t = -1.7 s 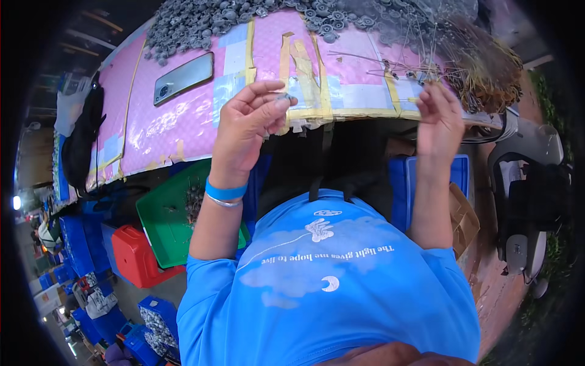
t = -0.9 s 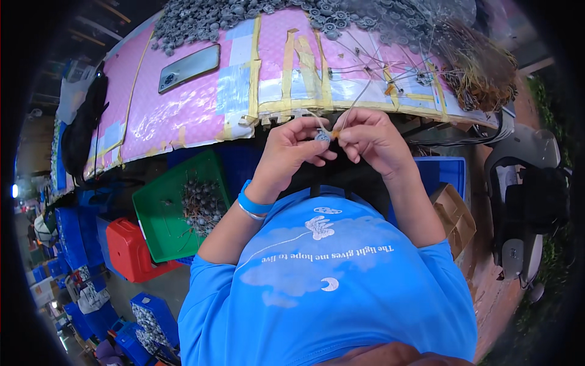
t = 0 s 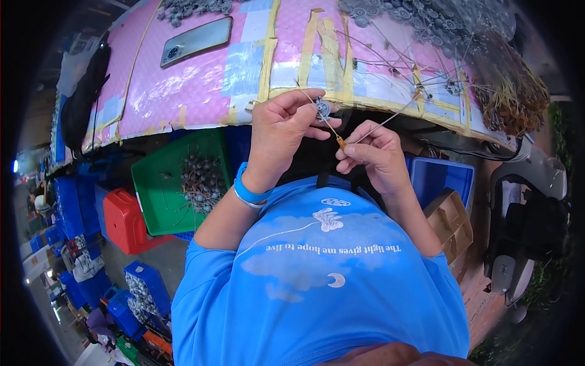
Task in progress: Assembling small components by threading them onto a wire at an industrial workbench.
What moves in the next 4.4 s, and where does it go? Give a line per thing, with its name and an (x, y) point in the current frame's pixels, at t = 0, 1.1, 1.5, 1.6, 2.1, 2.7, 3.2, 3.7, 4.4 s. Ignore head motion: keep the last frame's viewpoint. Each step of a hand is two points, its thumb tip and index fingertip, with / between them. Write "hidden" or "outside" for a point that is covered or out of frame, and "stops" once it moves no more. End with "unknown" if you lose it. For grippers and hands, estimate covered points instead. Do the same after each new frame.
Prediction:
gray plastic half shell: (321, 110) (350, 136) (320, 119) (318, 117) (320, 112) (320, 125) (323, 132) (331, 119) (342, 115)
thin wire with amber band: (356, 140) (365, 170) (359, 145) (357, 139) (355, 129) hidden hidden hidden hidden
gray plastic dome cap: hidden hidden hidden hidden (365, 34) (329, 124) (330, 131) (335, 119) (343, 115)
left hand: (316, 103)/(324, 93) (347, 156)/(352, 118) (323, 137)/(322, 100) (321, 133)/(318, 99) (323, 129)/(321, 96) (323, 141)/(318, 107) (324, 141)/(322, 121) (333, 125)/(330, 106) (329, 123)/(349, 95)
right hand: (348, 147)/(350, 144) (352, 111)/(342, 108) (403, 54)/(401, 48) (416, 41)/(414, 35) (371, 38)/(369, 29) (338, 134)/(334, 116) (342, 137)/(337, 124) (346, 127)/(343, 117) (353, 119)/(341, 101)

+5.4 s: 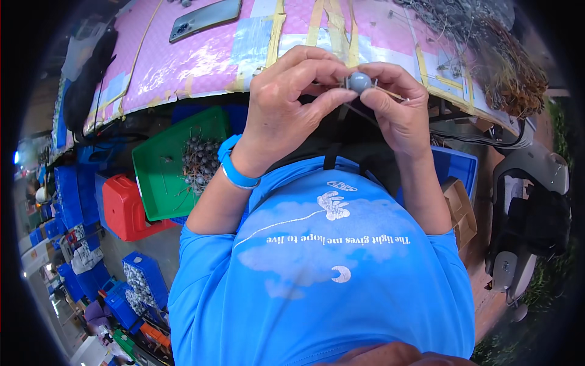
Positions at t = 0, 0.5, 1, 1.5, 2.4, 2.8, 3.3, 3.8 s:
gray plastic half shell: (358, 82) (348, 107) (325, 94) (179, 157) hidden hidden hidden hidden
thin wire with amber band: (361, 108) (336, 135) (328, 116) hidden hidden hidden hidden hidden
gray plastic dome cap: (359, 82) (349, 107) (325, 94) (179, 157) hidden hidden hidden hidden
gray plastic half shell: hidden hidden hidden hidden hidden outside (358, 145) hidden
thin wire with amber band: hidden hidden hidden hidden (410, 19) (414, 40) (392, 38) (427, 64)
left hand: (342, 89)/(344, 69) (337, 119)/(334, 93) (319, 105)/(310, 87) (170, 164)/(163, 153) outside outside (346, 67)/(353, 51) (332, 143)/(339, 134)
right hand: (371, 89)/(368, 66) (354, 124)/(351, 93) (364, 79)/(347, 80) (409, 50)/(406, 46) (418, 33)/(418, 24) (404, 65)/(399, 58) (382, 60)/(381, 55) (418, 86)/(420, 78)

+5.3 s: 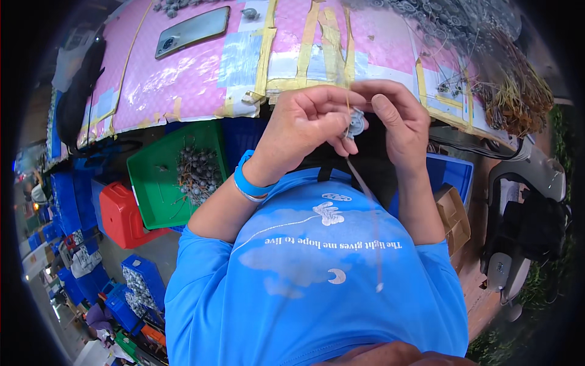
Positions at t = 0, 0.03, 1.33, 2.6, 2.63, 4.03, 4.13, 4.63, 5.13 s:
gray plastic half shell: (356, 123) (357, 126) (328, 101) (330, 110) (330, 113) (308, 102) (270, 109) (271, 121) (282, 124)
thin wire with amber band: (361, 183) (358, 191) (353, 153) (340, 175) (340, 176) (322, 147) (289, 159) (290, 104) (302, 105)
gray plastic dome cap: hidden hidden hidden (338, 108) (337, 111) (309, 103) (270, 109) (271, 121) (282, 124)
left hand: (347, 114)/(360, 103) (349, 117)/(362, 106) (331, 114)/(331, 82) (331, 122)/(330, 92) (331, 122)/(331, 95) (299, 121)/(292, 103) (268, 124)/(259, 109) (270, 135)/(262, 119) (281, 139)/(275, 119)
right hand: (369, 106)/(364, 89) (368, 107)/(356, 91) (365, 4)/(368, 3) (346, 120)/(341, 105) (345, 120)/(341, 105) (336, 87)/(327, 84) (307, 95)/(300, 94) (292, 114)/(288, 110) (309, 106)/(300, 104)

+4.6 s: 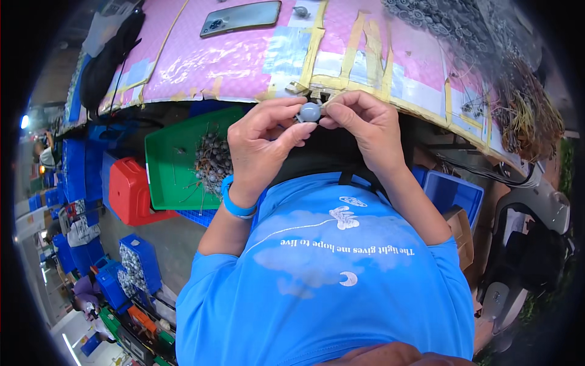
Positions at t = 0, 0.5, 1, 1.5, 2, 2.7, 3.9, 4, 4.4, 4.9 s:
gray plastic half shell: (310, 113) (321, 116) (314, 134) (281, 136) hidden hidden hidden hidden hidden hidden
thin wire with amber band: (331, 100) (343, 102) (334, 148) (296, 153) hidden hidden hidden hidden hidden hidden
gray plastic dome cap: (311, 113) (322, 116) (315, 134) (282, 136) hidden hidden hidden hidden hidden hidden
gray plastic half shell: (301, 12) (301, 12) (301, 12) (301, 12) (301, 12) hidden (365, 106) (373, 107) (364, 97) (360, 98)
thin wire with amber band: hidden hidden hidden hidden hidden hidden (401, 114) (424, 133) (407, 160) (358, 170)
left hand: (308, 125)/(303, 109) (319, 130)/(316, 111) (310, 145)/(310, 123) (271, 147)/(271, 129) (195, 134)/(185, 118) (314, 22)/(322, 13) (374, 117)/(374, 96) (378, 118)/(378, 95) (363, 100)/(363, 75) (356, 98)/(360, 81)
right hand: (332, 109)/(327, 106) (349, 103)/(341, 100) (328, 140)/(320, 123) (308, 130)/(297, 118) (437, 76)/(436, 68) (458, 71)/(460, 72) (420, 122)/(405, 118) (413, 123)/(396, 118) (416, 123)/(401, 109) (383, 122)/(370, 115)

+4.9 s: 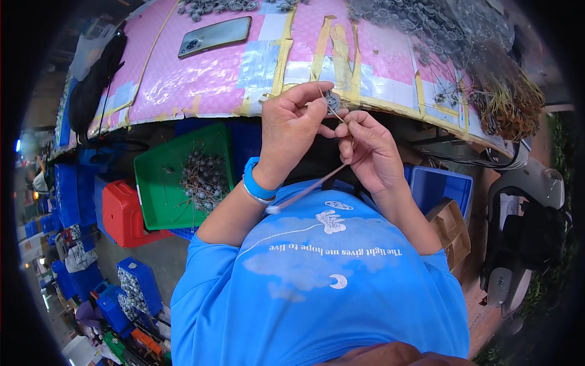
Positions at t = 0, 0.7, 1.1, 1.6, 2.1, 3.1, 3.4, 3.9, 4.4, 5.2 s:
gray plastic half shell: (331, 102) (355, 128) (356, 114) (339, 99) (347, 113) (341, 124) (341, 116) (365, 110) (351, 113) (308, 124)
thin wire with amber band: (336, 171) (326, 171) (328, 167) (329, 145) (328, 166) (305, 195) (304, 192) (346, 165) (334, 168) (306, 170)
gray plastic dome cap: hidden hidden hidden hidden hidden (350, 123) (347, 116) (367, 109) (353, 113) (309, 124)
left hand: (327, 102)/(330, 86) (348, 121)/(357, 111) (351, 129)/(355, 98) (339, 114)/(342, 84) (348, 127)/(348, 96) (341, 135)/(341, 106) (340, 127)/(347, 103) (355, 129)/(368, 88) (341, 124)/(342, 103) (295, 138)/(293, 116)
right hand: (356, 122)/(344, 117) (370, 102)/(358, 99) (359, 93)/(351, 92) (429, 56)/(424, 49) (405, 55)/(405, 54) (357, 133)/(356, 113) (354, 127)/(352, 111) (375, 109)/(359, 92) (365, 123)/(361, 100) (328, 111)/(315, 102)

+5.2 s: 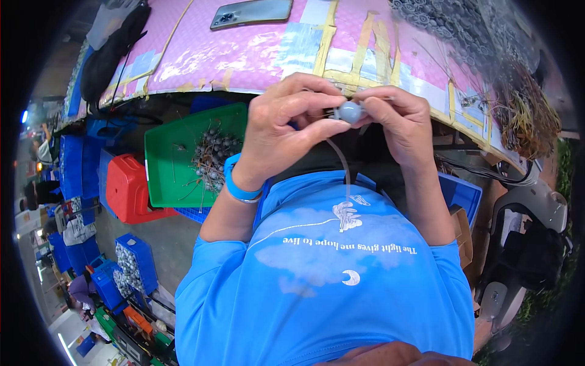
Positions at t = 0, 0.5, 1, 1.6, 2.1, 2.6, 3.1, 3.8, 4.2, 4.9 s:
gray plastic half shell: hidden hidden hidden (372, 63) (385, 101) (397, 110) (424, 96) (413, 101) (413, 104) (394, 113)
thin wire with amber band: hidden hidden hidden (449, 64) (487, 86) (490, 83) (481, 102) (486, 98) (445, 108) (409, 167)
left hand: (335, 124)/(336, 101) (191, 134)/(186, 121) outside (369, 67)/(373, 50) (384, 102)/(392, 90) (399, 111)/(404, 100) (429, 99)/(429, 88) (417, 106)/(417, 91) (413, 114)/(417, 91) (387, 102)/(398, 93)
right hand: (371, 102)/(358, 90) (453, 99)/(454, 92) (472, 104)/(474, 105) (456, 75)/(453, 77) (485, 95)/(481, 99) (481, 95)/(479, 99) (483, 109)/(481, 106) (465, 106)/(460, 103) (425, 121)/(421, 119) (399, 119)/(394, 105)

